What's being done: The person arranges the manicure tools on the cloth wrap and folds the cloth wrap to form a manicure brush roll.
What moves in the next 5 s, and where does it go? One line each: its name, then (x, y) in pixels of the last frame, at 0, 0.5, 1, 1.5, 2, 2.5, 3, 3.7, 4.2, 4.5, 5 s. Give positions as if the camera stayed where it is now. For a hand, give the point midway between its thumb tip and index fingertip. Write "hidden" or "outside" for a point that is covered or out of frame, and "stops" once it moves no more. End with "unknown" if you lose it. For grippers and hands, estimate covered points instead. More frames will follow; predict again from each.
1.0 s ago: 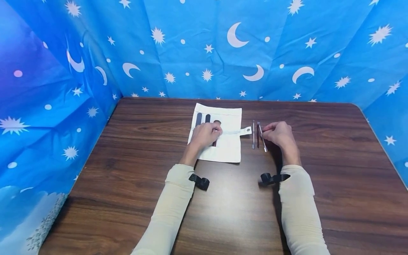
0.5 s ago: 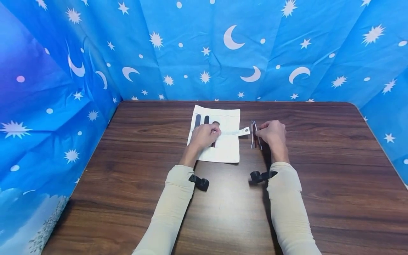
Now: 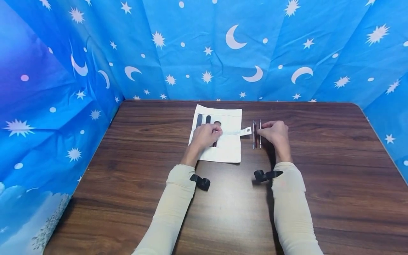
silver metal cuticle pusher: (260, 135) (261, 130) (248, 122) (234, 116) (228, 119) (226, 124) (224, 131) (224, 136) stops
right hand: (263, 130) (263, 124) (251, 117) (238, 107) (231, 114) (230, 115) (230, 121) (229, 131) (244, 122) (259, 127) (261, 131)

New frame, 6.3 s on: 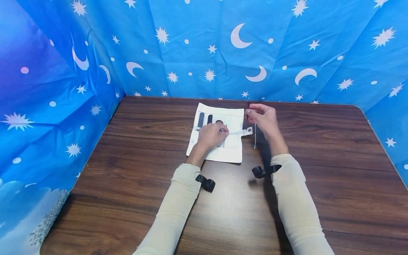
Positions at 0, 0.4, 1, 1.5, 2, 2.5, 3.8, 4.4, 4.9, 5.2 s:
thin red manicure tool: (248, 117) (235, 117) (233, 122) (234, 123) (231, 135) stops
slim silver manicure tool: (255, 135) (255, 135) (255, 135) (255, 135) hidden hidden (259, 132) (247, 114) (240, 116) (236, 121)
right hand: (250, 109) (238, 113) (237, 119) (237, 115) (235, 129) (236, 130) (261, 131) (250, 109) (243, 112) (240, 117)

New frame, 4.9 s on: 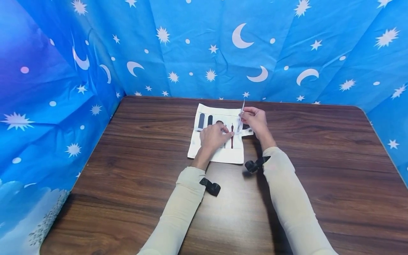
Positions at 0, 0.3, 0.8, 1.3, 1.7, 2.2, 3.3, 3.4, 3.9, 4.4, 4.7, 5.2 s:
white cloth wrap: (217, 133) (217, 133) (217, 133) (217, 133) (217, 133) (217, 133) (219, 134) (219, 134) (231, 136) (237, 139) stops
silver metal cuticle pusher: (225, 137) (225, 137) (225, 137) hidden hidden hidden (227, 137) (227, 137) (238, 130) stops
thin red manicure tool: (232, 136) (232, 136) (232, 136) (232, 136) (232, 136) (232, 136) (232, 137) (233, 137) (242, 126) (237, 126) stops
slim silver manicure tool: (241, 117) (237, 122) (237, 122) (239, 124) (239, 131) (239, 136) (239, 137) (239, 137) (246, 123) (237, 120) stops
left hand: (233, 132) (233, 132) (234, 132) (238, 132) (238, 133) (238, 132) (205, 106) (206, 107) (198, 130) (206, 156) (206, 147) (208, 151)
right hand: (244, 112) (241, 117) (240, 114) (243, 114) (244, 120) (245, 129) (245, 162) (244, 163) (268, 137) (266, 118) (271, 142) (269, 158)

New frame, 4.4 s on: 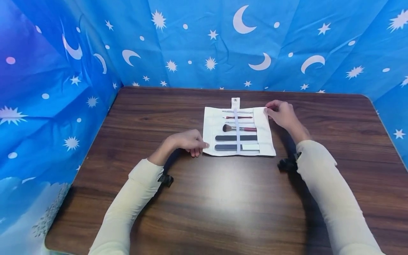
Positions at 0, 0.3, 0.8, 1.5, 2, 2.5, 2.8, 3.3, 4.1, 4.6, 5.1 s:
white cloth wrap: (238, 132) (238, 132) (238, 132) (239, 127) (238, 125) stops
left hand: (207, 150) (206, 140) (209, 144) (209, 138) (211, 125) (215, 132) (214, 129) (208, 122) (231, 117) (236, 120) (236, 120)
right hand: (269, 109) (273, 134) (271, 150) (275, 140) (273, 127) (268, 133) (269, 131) (272, 126) (271, 126) (260, 104) (242, 104)

